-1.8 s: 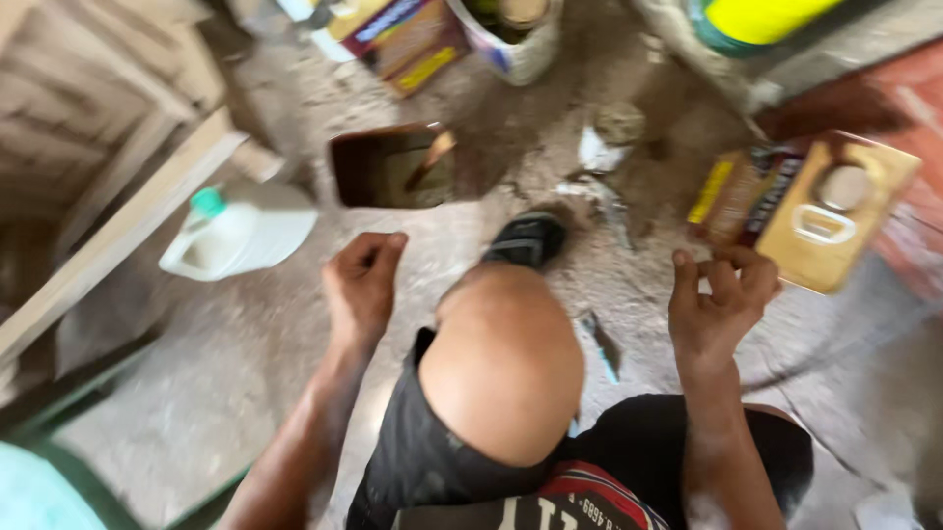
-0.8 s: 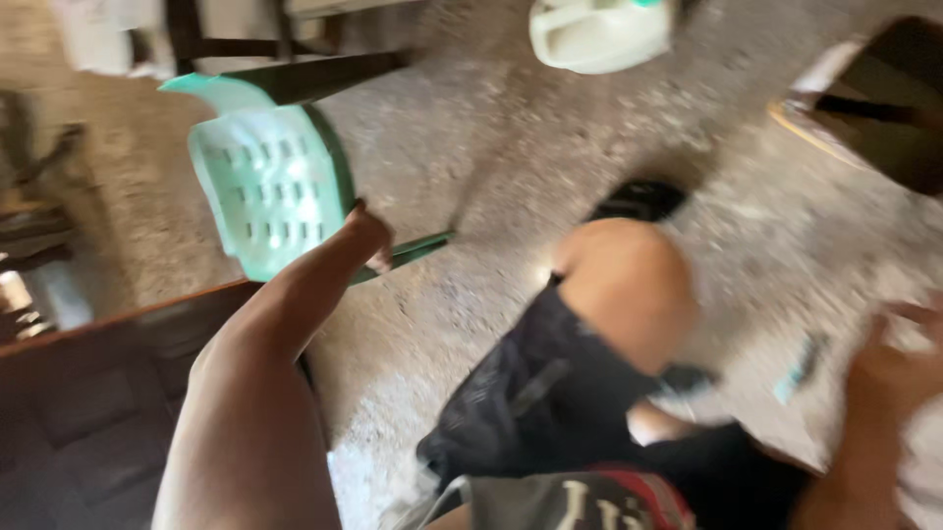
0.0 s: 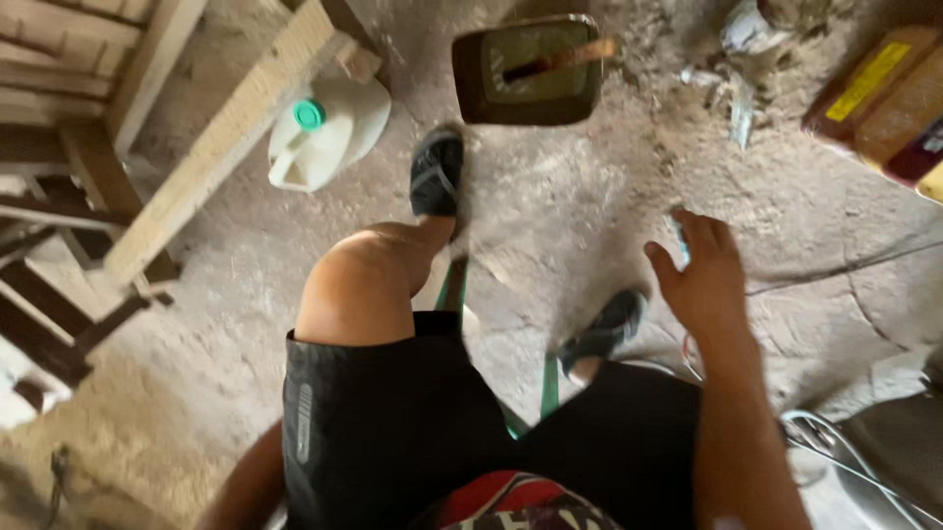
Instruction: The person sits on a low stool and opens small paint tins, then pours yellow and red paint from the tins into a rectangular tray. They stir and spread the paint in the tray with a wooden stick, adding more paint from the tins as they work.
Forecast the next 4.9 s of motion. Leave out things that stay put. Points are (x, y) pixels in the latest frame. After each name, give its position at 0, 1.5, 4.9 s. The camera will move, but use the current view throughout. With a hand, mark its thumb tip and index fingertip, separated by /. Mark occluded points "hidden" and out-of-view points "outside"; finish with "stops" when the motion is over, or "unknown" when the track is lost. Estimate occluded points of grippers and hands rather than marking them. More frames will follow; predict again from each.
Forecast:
green plastic stool: (508, 397) hidden (522, 430)
left hand: (387, 366)/(379, 374) (635, 306)/(669, 289) (576, 31)/(550, 11)
right hand: (649, 247)/(673, 213) (630, 298)/(662, 271) (738, 226)/(727, 231)

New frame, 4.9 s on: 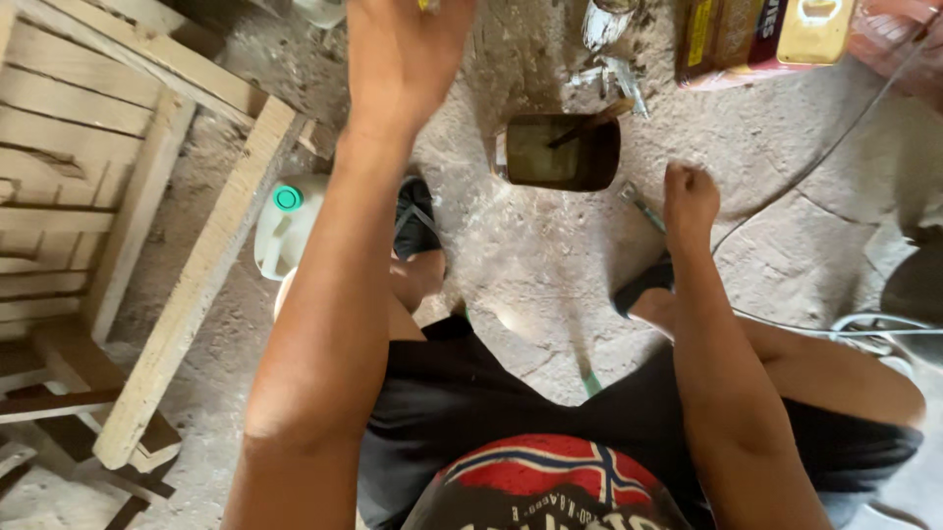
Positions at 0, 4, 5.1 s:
small tin of red paint: hidden (574, 329) (584, 284)
small tin of black paint: hidden (605, 263) (542, 245)
round tin lid with black underside: hidden (602, 263) (539, 245)
round tin lid with red underside: hidden (571, 330) (583, 284)
left hand: outside (541, 353)/(563, 302) (491, 256)/(489, 200)
right hand: (673, 156)/(668, 170) (740, 292)/(760, 246) unknown

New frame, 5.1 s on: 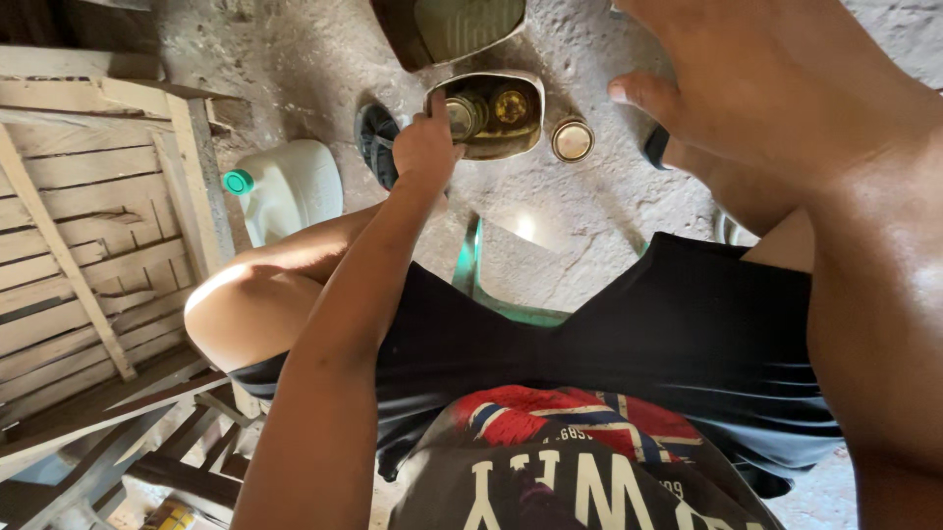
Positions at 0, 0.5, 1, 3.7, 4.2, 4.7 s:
small tin of black paint: (463, 116) (487, 122) hidden (585, 62) stops
small tin of yellow paint: hidden hidden (523, 69) (472, 156) (501, 164) (522, 171)
round tin lid with yellow underside: hidden hidden (523, 67) (455, 159) (494, 166) (522, 171)
round tin lid with black underside: (458, 118) (481, 123) hidden (586, 62) stops
left hand: (466, 149)/(436, 87) (484, 164)/(453, 111) (602, 86)/(606, 64) (459, 194)/(442, 130) (532, 199)/(535, 171) (539, 171)/(512, 155)

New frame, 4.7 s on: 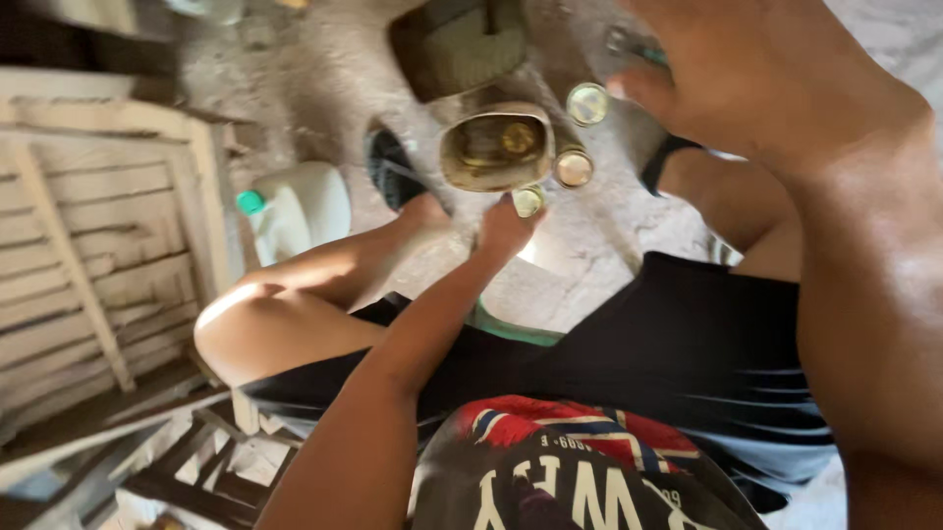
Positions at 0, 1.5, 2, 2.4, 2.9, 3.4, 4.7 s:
white plastic tub with blue label: (497, 149) hidden hidden hidden hidden outside outside
small tin of yellow paint: (526, 202) (525, 194) (525, 194) (525, 194) (529, 193) (627, 46) (623, 38)
round tin lid with yellow underside: (526, 202) (525, 198) (525, 198) (525, 198) (523, 197) hidden (624, 36)
metal scraper with blue handle: (634, 46) (634, 46) (634, 46) (631, 44) (655, 92) (684, 63) (670, 32)

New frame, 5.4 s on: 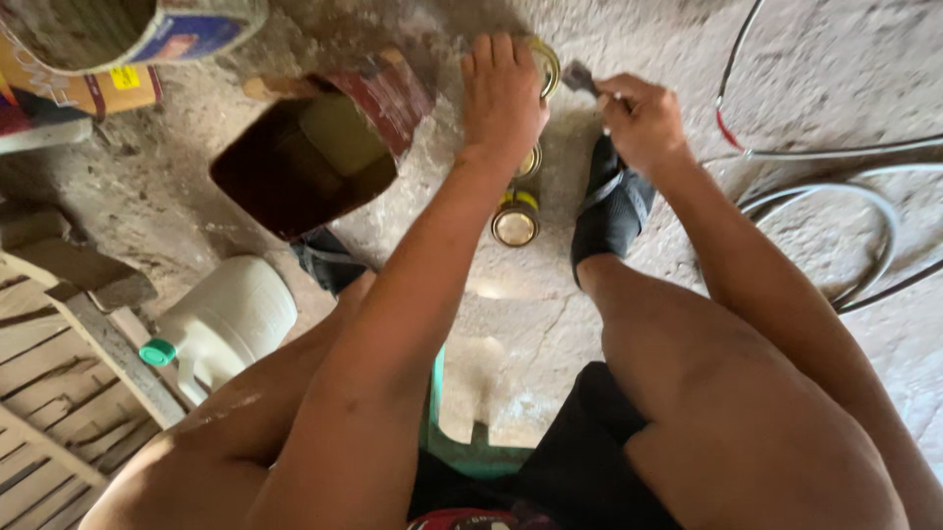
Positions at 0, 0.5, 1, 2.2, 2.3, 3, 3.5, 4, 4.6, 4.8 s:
small tin of black paint: (529, 159) (529, 159) (529, 159) (529, 159) (529, 159) (518, 144) (515, 145) stops
small tin of yellow paint: (538, 68) (548, 47) (567, 46) (552, 52) stops
round tin lid with yellow underside: (541, 66) (550, 44) (570, 44) (496, 16) (492, 4) stops
round tin lid with black underside: (528, 162) (528, 162) (528, 162) (528, 162) (528, 162) (528, 162) (515, 150) (476, 64) stops
metal scraper with blue handle: (586, 82) (608, 81) (610, 65) (616, 97) (598, 116) (561, 152) (558, 153) (597, 129) (650, 97) (628, 122)
left hand: (543, 98)/(520, 35) (570, 81)/(516, 32) (558, 56)/(557, 21) (496, 37)/outside (481, 61)/(441, 9) (527, 178)/(502, 126) (530, 178)/(505, 124) (490, 74)/(473, 42) (516, 247)/(505, 199) (523, 248)/(517, 206)
right hand: (600, 88)/(593, 75) (626, 109)/(623, 85) (627, 97)/(625, 69) (631, 126)/(631, 100) (618, 145)/(615, 119) (583, 171)/(574, 149) (583, 170)/(576, 151) (653, 64)/(642, 11) (659, 126)/(660, 100) (639, 147)/(649, 123)

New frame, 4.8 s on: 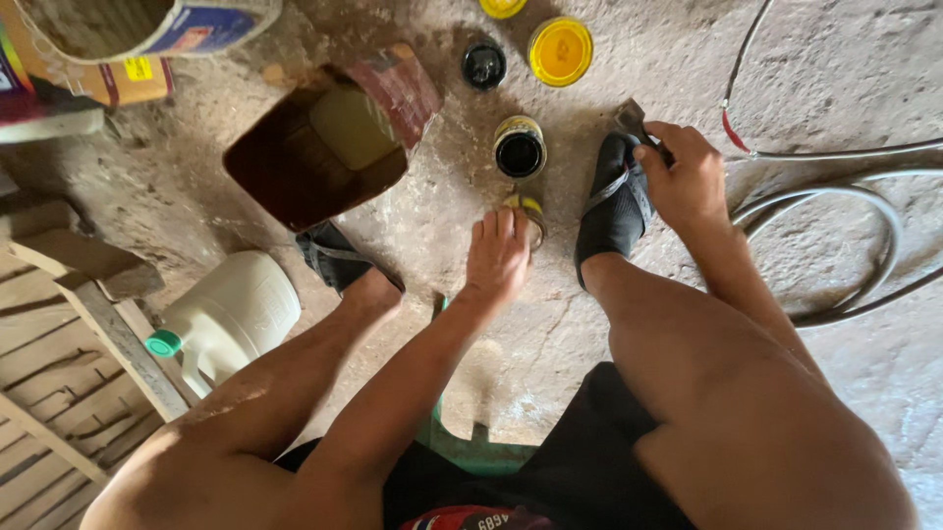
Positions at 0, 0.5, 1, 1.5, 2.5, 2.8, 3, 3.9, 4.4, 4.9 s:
small tin of red paint: (528, 221) (597, 108) (582, 113) (583, 111) (570, 111) stops
small tin of yellow paint: (560, 52) (560, 52) (560, 52) (560, 52) (560, 52) (560, 52) (560, 52) (560, 52) (547, 41) (494, 52)
round tin lid with red underside: (530, 231) (597, 108) (581, 113) (581, 111) outside outside stops
metal scraper with blue handle: (635, 122) (666, 98) (630, 115) (628, 113) (650, 68) (640, 46) (642, 66) (634, 66) stops
left hand: (528, 247)/(523, 204) (592, 126)/(586, 101) (586, 139)/(562, 114) (588, 138)/(562, 110) outside outside (527, 62)/(524, 35) (265, 299)/(198, 265) (190, 280)/(110, 245) (281, 296)/(121, 240)
right hand: (646, 147)/(655, 123) (670, 118)/(681, 102) (635, 132)/(643, 125) (634, 132)/(643, 124) (653, 81)/(650, 63) (643, 91)/(640, 26) (642, 114)/(646, 48) (549, 176)/(529, 103) (521, 69)/outside (499, 111)/outside

